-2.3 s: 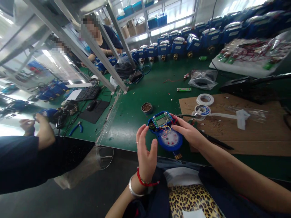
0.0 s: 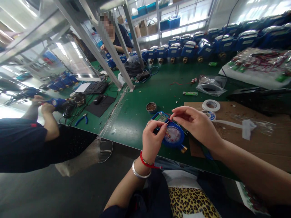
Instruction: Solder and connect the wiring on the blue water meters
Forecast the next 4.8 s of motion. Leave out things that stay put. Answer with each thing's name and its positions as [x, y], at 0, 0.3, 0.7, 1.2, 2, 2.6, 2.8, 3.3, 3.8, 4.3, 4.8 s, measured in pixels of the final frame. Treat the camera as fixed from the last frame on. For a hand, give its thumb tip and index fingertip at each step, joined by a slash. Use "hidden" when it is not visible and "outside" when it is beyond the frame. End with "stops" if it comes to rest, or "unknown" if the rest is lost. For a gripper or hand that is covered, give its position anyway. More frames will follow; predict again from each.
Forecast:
left hand: [165, 125]/[167, 128] [165, 126]/[166, 130] [165, 126]/[166, 129] [165, 130]/[163, 122] [163, 130]/[163, 122] [165, 130]/[164, 121] [164, 128]/[166, 126] [160, 128]/[162, 128] [160, 128]/[161, 127] [159, 130]/[160, 130] [159, 130]/[161, 131]
right hand: [174, 119]/[172, 113] [171, 119]/[170, 114] [170, 120]/[169, 115] [168, 122]/[166, 111] [166, 123]/[166, 123] [166, 125]/[165, 126] [167, 124]/[167, 125] [171, 132]/[168, 130] [167, 129]/[164, 129] [168, 128]/[164, 125] [177, 122]/[170, 115]

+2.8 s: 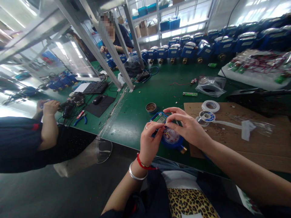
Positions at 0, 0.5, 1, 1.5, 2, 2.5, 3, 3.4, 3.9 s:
round tin of flux: [151, 108] [151, 108] [151, 108] [151, 108] [151, 108] [151, 108] [166, 97] [178, 118] [173, 125]
left hand: [163, 128]/[166, 126] [160, 127]/[162, 128] [159, 128]/[161, 127] [159, 130]/[160, 130] [159, 130]/[160, 131] [158, 128]/[160, 129] [160, 128]/[163, 129] [161, 127]/[162, 123] [163, 127]/[163, 130]
right hand: [167, 124]/[167, 125] [171, 132]/[168, 130] [167, 129]/[164, 128] [168, 127]/[163, 125] [177, 122]/[170, 115] [154, 114]/[150, 100] [165, 107]/[164, 86] [179, 129]/[173, 105] [178, 133]/[166, 116]

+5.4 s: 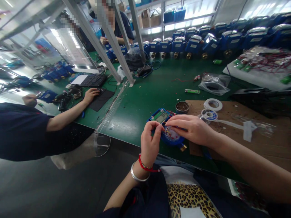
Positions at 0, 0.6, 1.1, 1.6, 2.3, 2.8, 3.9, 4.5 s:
left hand: [160, 126]/[161, 128] [161, 129]/[162, 131] [163, 128]/[163, 129] [168, 128]/[166, 127] [168, 130]/[166, 123] [164, 129]/[164, 129] [164, 130]/[165, 132] [164, 131]/[165, 134]
right hand: [173, 127]/[167, 125] [172, 123]/[171, 125] [173, 129]/[169, 124] [171, 128]/[171, 129] [173, 127]/[170, 124] [177, 143]/[168, 139] [173, 122]/[173, 124] [184, 128]/[182, 119]

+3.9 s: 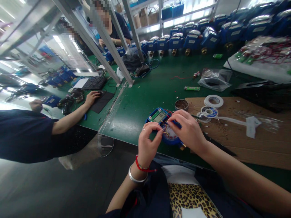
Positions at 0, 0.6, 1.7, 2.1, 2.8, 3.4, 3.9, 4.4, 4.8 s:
black soldering iron: [278, 85] [278, 85] outside outside outside outside [287, 111] [248, 125] [220, 135]
right hand: [170, 122]/[170, 123] [181, 127]/[178, 117] outside outside [290, 110]/[289, 114] [277, 110]/[277, 114] outside/[287, 99] unknown

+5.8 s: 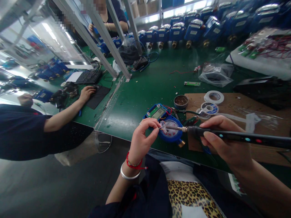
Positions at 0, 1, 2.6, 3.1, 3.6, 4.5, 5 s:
black soldering iron: [217, 134] [232, 130] outside outside outside stops
left hand: [158, 129]/[158, 131] [158, 129]/[158, 132] [159, 128]/[159, 127] [159, 128]/[157, 123] [157, 126]/[160, 123] [165, 124]/[165, 125] [161, 127]/[156, 113]
right hand: [202, 134]/[203, 130] [221, 129]/[220, 124] outside unknown

